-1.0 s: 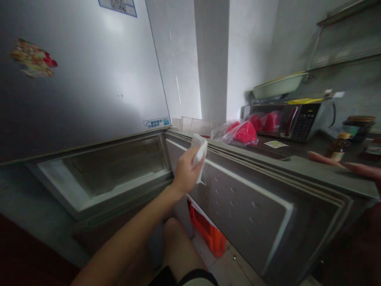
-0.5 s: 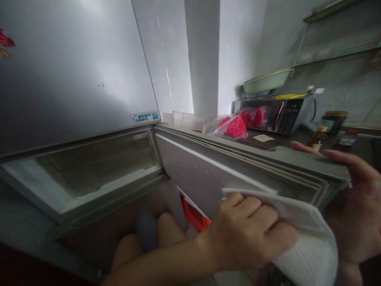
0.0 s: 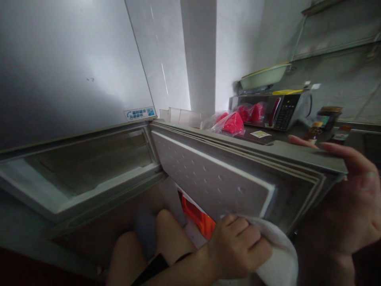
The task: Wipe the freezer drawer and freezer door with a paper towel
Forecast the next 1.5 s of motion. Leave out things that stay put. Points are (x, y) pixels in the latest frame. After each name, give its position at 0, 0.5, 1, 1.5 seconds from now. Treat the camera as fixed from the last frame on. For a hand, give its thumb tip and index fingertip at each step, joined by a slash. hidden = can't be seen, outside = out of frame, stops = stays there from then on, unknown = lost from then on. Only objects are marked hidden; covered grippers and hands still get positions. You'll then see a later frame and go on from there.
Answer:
white paper towel: (273, 254) (268, 264) (259, 283) hidden
left hand: (266, 240)/(259, 244) (267, 253)/(259, 258) (255, 271)/(250, 275) unknown

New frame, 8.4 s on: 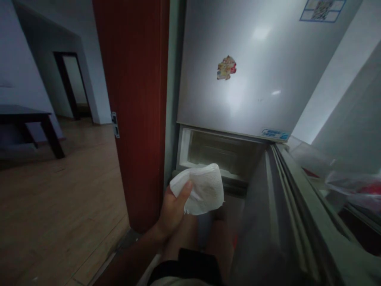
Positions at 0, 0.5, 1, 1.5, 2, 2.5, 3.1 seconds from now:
white paper towel: (199, 189) (161, 171) (141, 179) (176, 164) (189, 150) (194, 150) (198, 192)
silver freezer door: hidden (235, 199) (233, 183) (223, 174) (219, 163) (220, 161) (223, 160)
left hand: (189, 181)/(193, 176) (149, 168)/(154, 163) (140, 172)/(151, 165) (176, 168)/(179, 164) (186, 154)/(189, 148) (191, 153)/(194, 152) (202, 180)/(200, 185)

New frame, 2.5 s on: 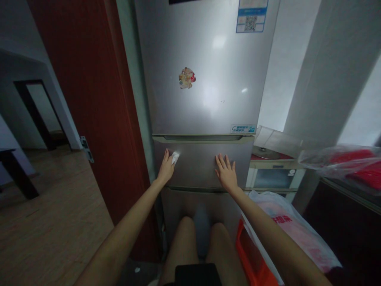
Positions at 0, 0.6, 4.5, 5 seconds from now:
white paper towel: (175, 158) (181, 201) (167, 186) (161, 148)
left hand: (173, 162)/(176, 160) (184, 188)/(184, 193) unknown
right hand: (218, 169)/(216, 157) (183, 189)/(175, 176) (168, 193)/(166, 189) (161, 151)/(158, 149)

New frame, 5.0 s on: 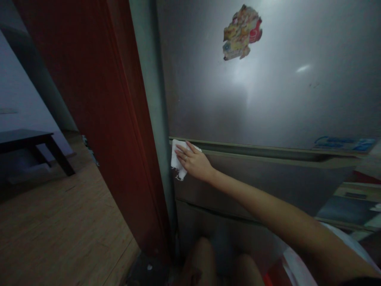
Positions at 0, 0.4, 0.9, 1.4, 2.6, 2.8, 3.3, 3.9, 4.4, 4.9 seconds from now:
white paper towel: (181, 157) (184, 198) (187, 160) (191, 199) (199, 167) (199, 170) (198, 198) (200, 201) (211, 171) (210, 206)
right hand: (181, 162)/(177, 158) (182, 206)/(180, 202) (185, 164)/(181, 161) (191, 209)/(188, 204) (198, 170)/(194, 168) (198, 174)/(193, 170) (199, 205)/(197, 201) (200, 208)/(195, 202) (210, 175)/(204, 171) (208, 211)/(204, 206)

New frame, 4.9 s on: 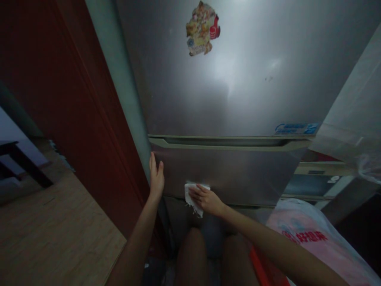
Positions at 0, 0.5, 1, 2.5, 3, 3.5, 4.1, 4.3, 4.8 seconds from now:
white paper towel: (195, 197) (204, 162) (199, 194) (196, 163) (194, 196) (182, 174) (184, 195) (203, 199) (216, 173)
right hand: (194, 202)/(190, 198) (206, 166)/(196, 161) (198, 201)/(193, 197) (197, 167)/(191, 165) (194, 201)/(192, 199) (182, 179)/(178, 176) (186, 205)/(185, 202) (205, 208)/(203, 206) (220, 181)/(207, 176)

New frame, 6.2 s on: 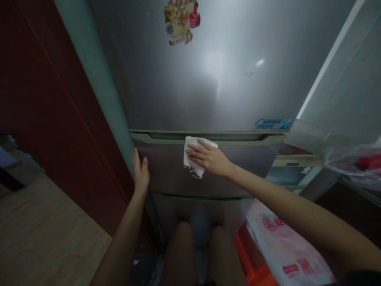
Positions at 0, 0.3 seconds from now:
white paper towel: (198, 155) (189, 179)
right hand: (195, 162)/(187, 161) (187, 186)/(181, 181)

